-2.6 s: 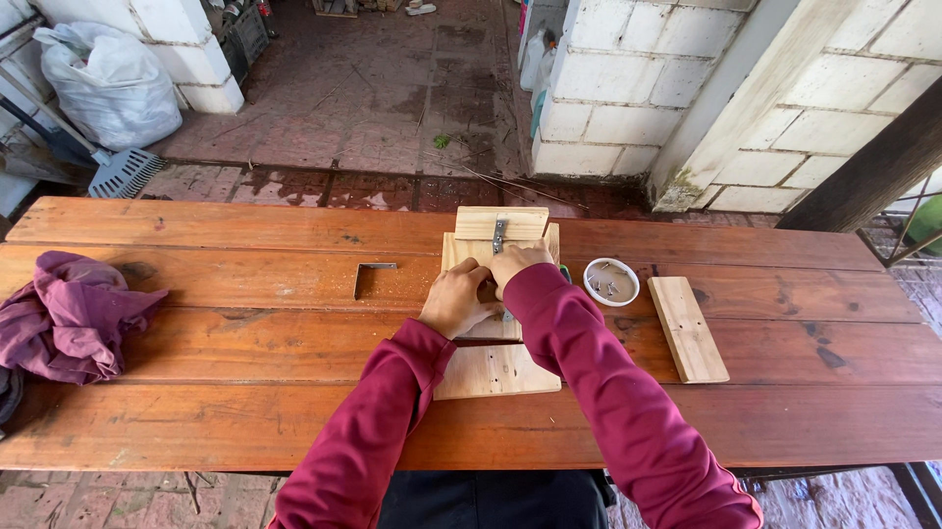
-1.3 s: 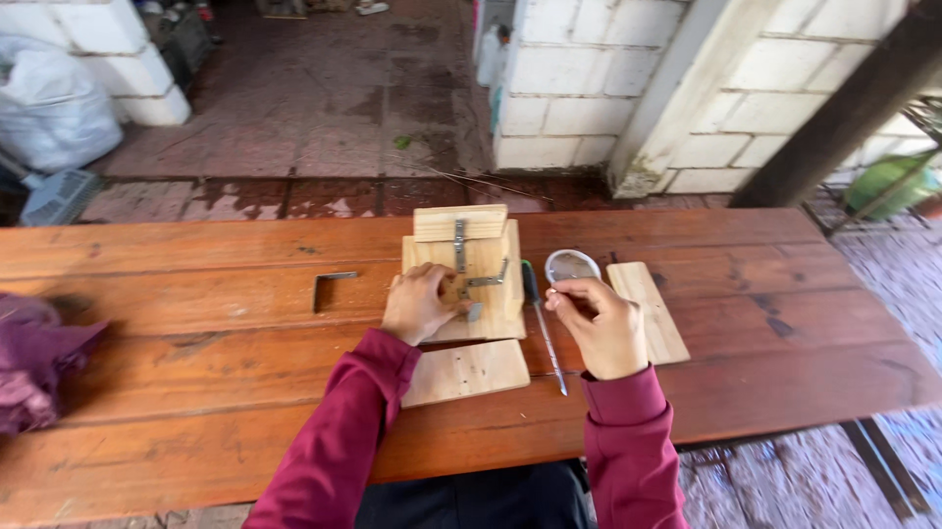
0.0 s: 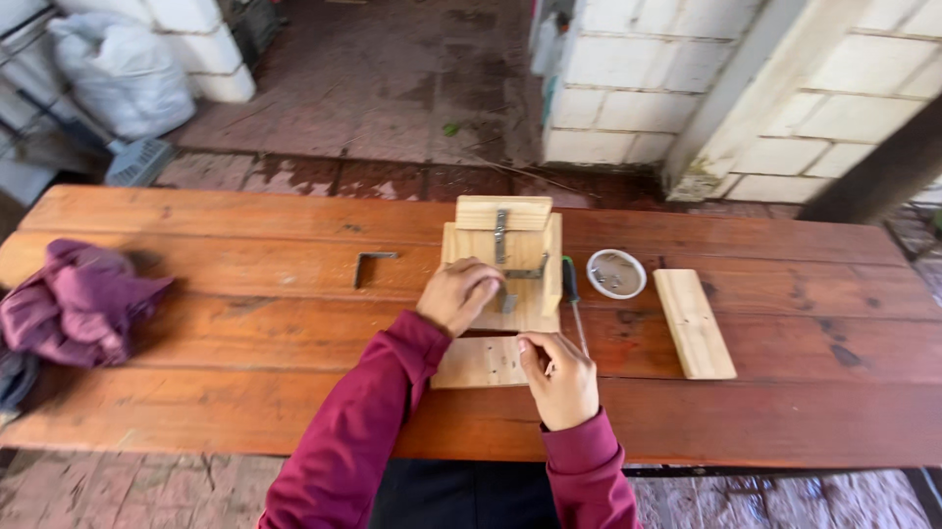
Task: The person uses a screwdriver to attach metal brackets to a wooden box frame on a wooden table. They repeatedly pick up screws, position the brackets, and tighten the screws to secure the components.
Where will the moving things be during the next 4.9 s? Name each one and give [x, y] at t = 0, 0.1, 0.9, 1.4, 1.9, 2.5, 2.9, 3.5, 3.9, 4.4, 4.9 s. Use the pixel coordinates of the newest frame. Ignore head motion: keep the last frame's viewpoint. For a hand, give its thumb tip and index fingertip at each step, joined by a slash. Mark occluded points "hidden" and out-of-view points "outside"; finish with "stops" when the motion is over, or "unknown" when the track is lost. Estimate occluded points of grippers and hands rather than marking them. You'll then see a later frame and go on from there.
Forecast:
small drilled wooden plank: [483, 361] [483, 361] [483, 361] [483, 361] [483, 361] [483, 361] [483, 361] [494, 374] [548, 419] [763, 332] [737, 309]
metal L-bracket: [506, 300] [505, 300] [389, 266] [387, 272] [379, 257] [378, 254] [362, 261] stops
left hand: [490, 280]/[497, 279] [496, 301]/[499, 292] [372, 270]/[374, 271] [378, 276]/[378, 242] [363, 264]/[370, 254] [363, 262]/[365, 252] [425, 289]/[420, 272] [451, 403]/[446, 339] [452, 423]/[455, 344] [463, 406]/[465, 353] [463, 403]/[463, 351]
right hand: [525, 341]/[520, 338] [505, 351]/[502, 350] [500, 358]/[499, 358] [504, 358]/[500, 358] [504, 359]/[501, 358] [505, 358]/[502, 356] [524, 353]/[518, 350] [524, 397]/[544, 342] [575, 462]/[581, 399] [746, 370]/[784, 358] [716, 333]/[736, 318]

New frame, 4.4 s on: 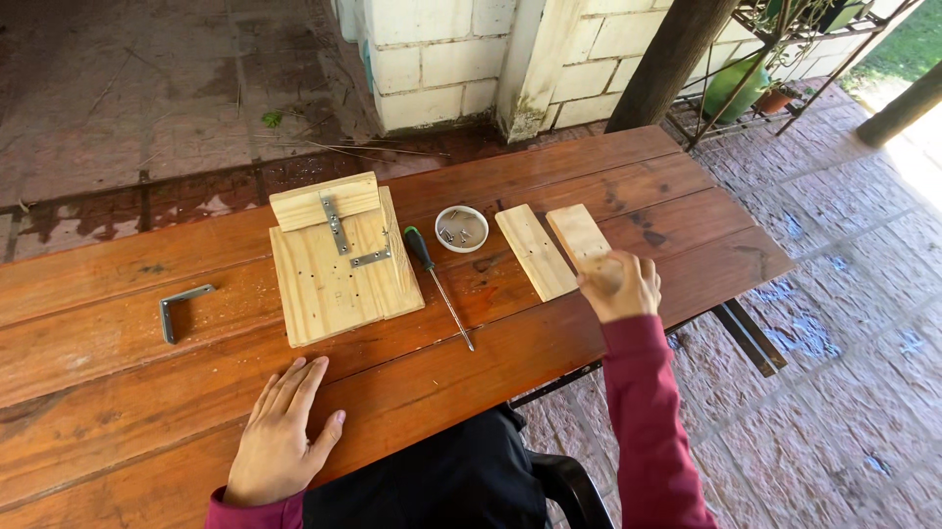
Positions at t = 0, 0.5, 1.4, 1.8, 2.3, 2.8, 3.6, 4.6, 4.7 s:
wooden box frame with brackets: [344, 262] [344, 262] [344, 262] [344, 262] [344, 262] [344, 262] [344, 262] [334, 307] [338, 302]
small drilled wooden plank: [584, 244] [563, 229] [562, 232] [564, 234] [573, 230] [575, 241] stops
left hand: [340, 415]/[325, 361] [339, 412]/[322, 360] [338, 412]/[322, 360] [338, 412]/[321, 359] [338, 412]/[321, 360] [338, 410]/[320, 361] [326, 348]/[274, 301] [243, 298]/[261, 262] [240, 304]/[254, 266]
right hand: [581, 280]/[606, 260] [553, 256]/[567, 237] [570, 262]/[585, 248] [546, 265]/[580, 231] [534, 276]/[568, 243] [500, 283]/[543, 239] [388, 282]/[413, 232] [289, 378]/[282, 347] [304, 365]/[290, 317]

